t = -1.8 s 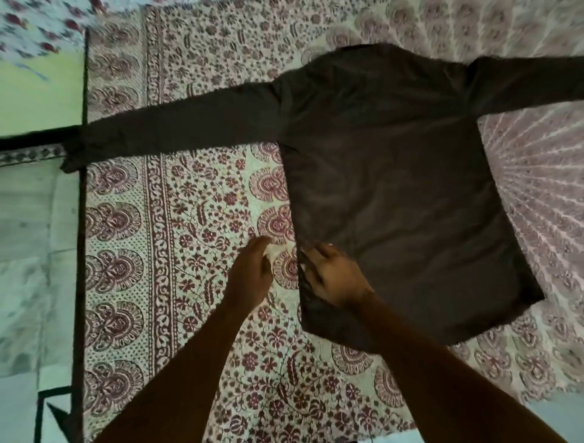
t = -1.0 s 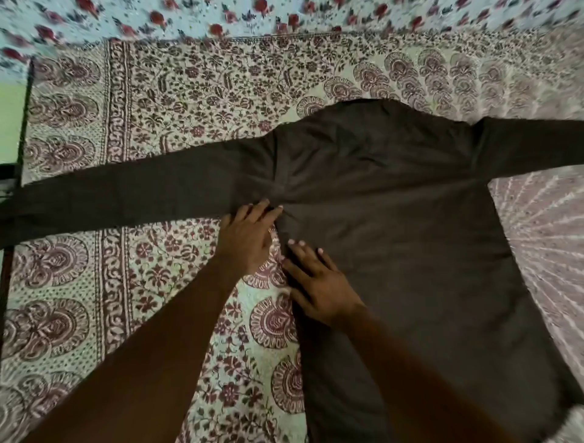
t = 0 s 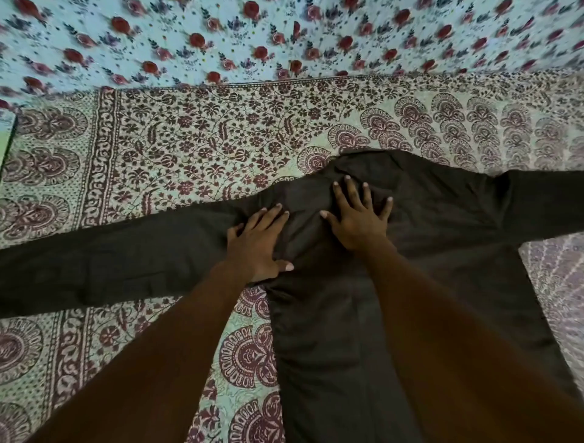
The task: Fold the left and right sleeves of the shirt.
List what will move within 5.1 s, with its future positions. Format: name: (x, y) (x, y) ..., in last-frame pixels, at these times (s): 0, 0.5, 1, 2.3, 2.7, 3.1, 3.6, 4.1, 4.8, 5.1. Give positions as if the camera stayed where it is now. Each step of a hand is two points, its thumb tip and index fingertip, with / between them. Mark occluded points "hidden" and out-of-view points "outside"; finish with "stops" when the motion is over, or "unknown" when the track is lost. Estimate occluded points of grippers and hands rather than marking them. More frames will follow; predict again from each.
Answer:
dark brown long-sleeved shirt: (401, 301) (401, 301) (401, 301) (373, 268) (385, 259) (409, 272) (379, 315) (365, 306) (360, 304) (360, 304)
left hand: (293, 264)/(287, 208) (295, 263)/(294, 207) (246, 266)/(233, 234) outside (4, 273)/(21, 257) (171, 325)/(179, 297) (259, 254)/(275, 230) (330, 208)/(323, 196) (356, 193)/(349, 181) (344, 181)/(353, 175)
right hand: (322, 208)/(337, 182) (306, 218)/(323, 188) (283, 250)/(294, 214) (118, 275)/(131, 237) (105, 236)/(126, 243) (221, 245)/(200, 252) (358, 260)/(389, 263) (477, 217)/(471, 209) (432, 235)/(453, 230) (437, 234)/(461, 235)

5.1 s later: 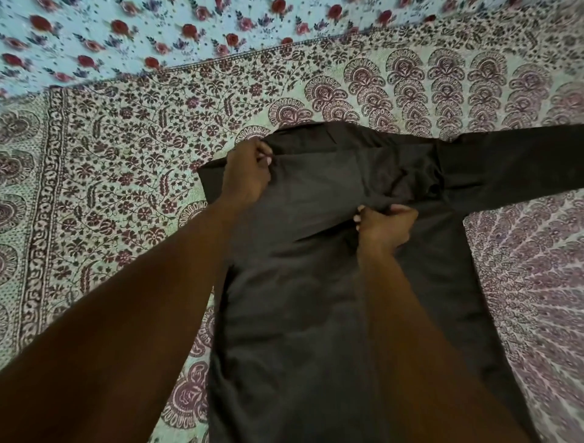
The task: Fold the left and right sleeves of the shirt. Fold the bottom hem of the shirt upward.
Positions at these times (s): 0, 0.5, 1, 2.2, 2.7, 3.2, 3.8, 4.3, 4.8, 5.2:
dark brown long-sleeved shirt: (338, 279) (381, 290) (359, 297) (363, 364) (382, 395) (384, 412) (388, 395) (386, 388) (366, 371) (364, 347)
left hand: (263, 161)/(269, 155) (260, 250)/(244, 238) (274, 326)/(262, 300) outside outside/(273, 439) outside outside/(302, 431) (286, 419)/(284, 378) (256, 375)/(264, 340) (256, 327)/(261, 300)
right hand: (366, 210)/(389, 209) (322, 253)/(333, 253) (266, 259)/(288, 246) outside outside outside outside outside (289, 432)/(287, 402) (287, 339)/(294, 333)

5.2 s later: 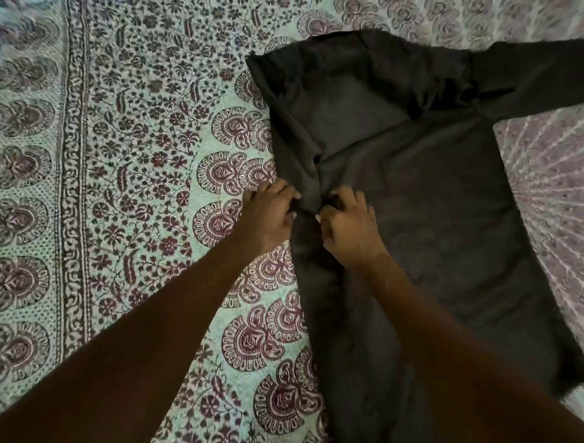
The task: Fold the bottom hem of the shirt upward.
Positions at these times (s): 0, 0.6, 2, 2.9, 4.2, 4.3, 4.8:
dark brown long-sleeved shirt: (401, 224) (385, 191) (384, 172) (397, 154) (394, 176) (392, 176) (403, 167)
left hand: (295, 214)/(298, 191) (301, 212)/(287, 141) (306, 113)/(299, 80) (337, 110)/(341, 67) (335, 87)/(322, 85) (340, 87)/(326, 85) (367, 55)/(351, 75)
right hand: (325, 224)/(331, 221) (351, 138)/(350, 124) (374, 65)/(382, 52) (431, 44)/(435, 34) (421, 127)/(430, 125) (423, 133)/(433, 127) (457, 120)/(471, 104)

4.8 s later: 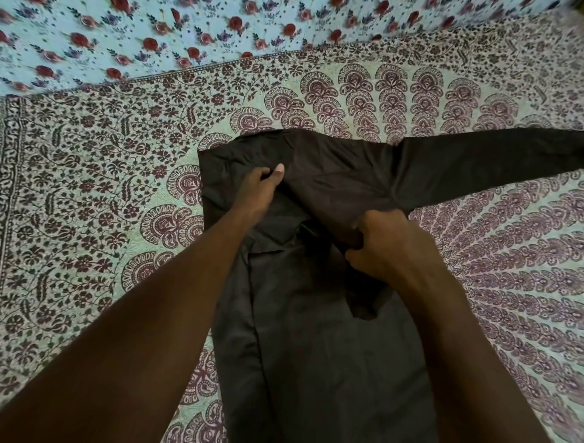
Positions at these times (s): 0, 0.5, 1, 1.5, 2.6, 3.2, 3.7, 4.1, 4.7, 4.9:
dark brown long-sleeved shirt: (315, 279) (294, 282) (323, 277) (325, 286) (327, 311) (327, 307) (332, 313) (325, 320) (321, 295) (321, 290)
left hand: (282, 167)/(275, 177) (268, 201)/(275, 189) (246, 246)/(248, 217) (254, 317)/(252, 303) (261, 431)/(251, 378) outside/(252, 414) outside/(245, 400) (235, 265)/(232, 246) (228, 189)/(224, 169) (217, 176)/(220, 167)
right hand: (348, 250)/(363, 231) (299, 290)/(301, 268) (293, 355)/(289, 337) (287, 350)/(306, 353) (291, 389)/(305, 405) outside/(309, 433) (301, 399)/(328, 391) (291, 263)/(301, 248) (275, 236)/(281, 225) (279, 236)/(283, 234)

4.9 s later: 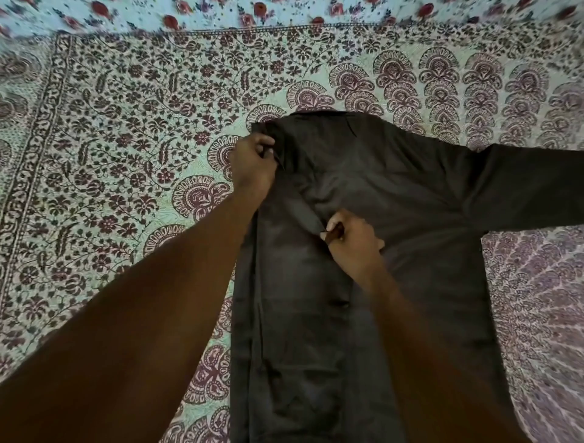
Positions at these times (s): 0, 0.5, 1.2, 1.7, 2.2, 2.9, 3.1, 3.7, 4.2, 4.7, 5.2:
dark brown long-sleeved shirt: (356, 301) (358, 303) (371, 313) (371, 313) (371, 313) (371, 313) (371, 313) (371, 313) (341, 230) (363, 222) (381, 218)
left hand: (266, 152)/(271, 143) (270, 156)/(272, 139) (297, 230)/(286, 191) (294, 325)/(284, 279) (278, 397)/(276, 344) outside/(269, 368) (296, 397)/(286, 346) (438, 242)/(440, 202) (483, 228)/(488, 198) (494, 219)/(519, 186) (505, 215)/(524, 186)
right hand: (324, 234)/(330, 232) (329, 223)/(334, 224) (293, 315)/(330, 274) (288, 398)/(329, 348) outside/(325, 409) outside outside/(345, 408) (492, 244)/(490, 235) outside outside outside

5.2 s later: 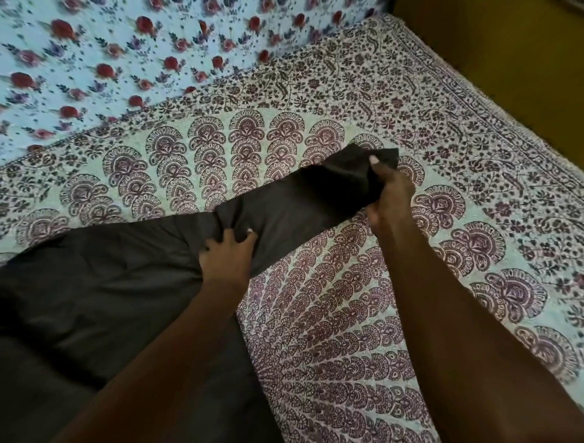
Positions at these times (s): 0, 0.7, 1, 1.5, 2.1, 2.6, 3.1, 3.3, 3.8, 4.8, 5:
dark brown long-sleeved shirt: (128, 324) (157, 372) (131, 391) (150, 398) (137, 395) (157, 380) (146, 384) (149, 382) (149, 393) (146, 403) (147, 419)
left hand: (242, 265)/(251, 229) (184, 248)/(192, 230) (88, 267)/(92, 255) outside outside outside (13, 398)/outside outside (117, 361)/(115, 325) (134, 335)/(143, 318) (145, 349)/(137, 347)
right hand: (362, 166)/(365, 163) (241, 290)/(236, 245) (266, 257)/(266, 213) (175, 297)/(186, 264) (92, 330)/(117, 300) (114, 341)/(123, 310) (98, 334)/(104, 311) (110, 337)/(109, 303) (185, 334)/(193, 314) (197, 437)/(199, 390) outside/(218, 409)

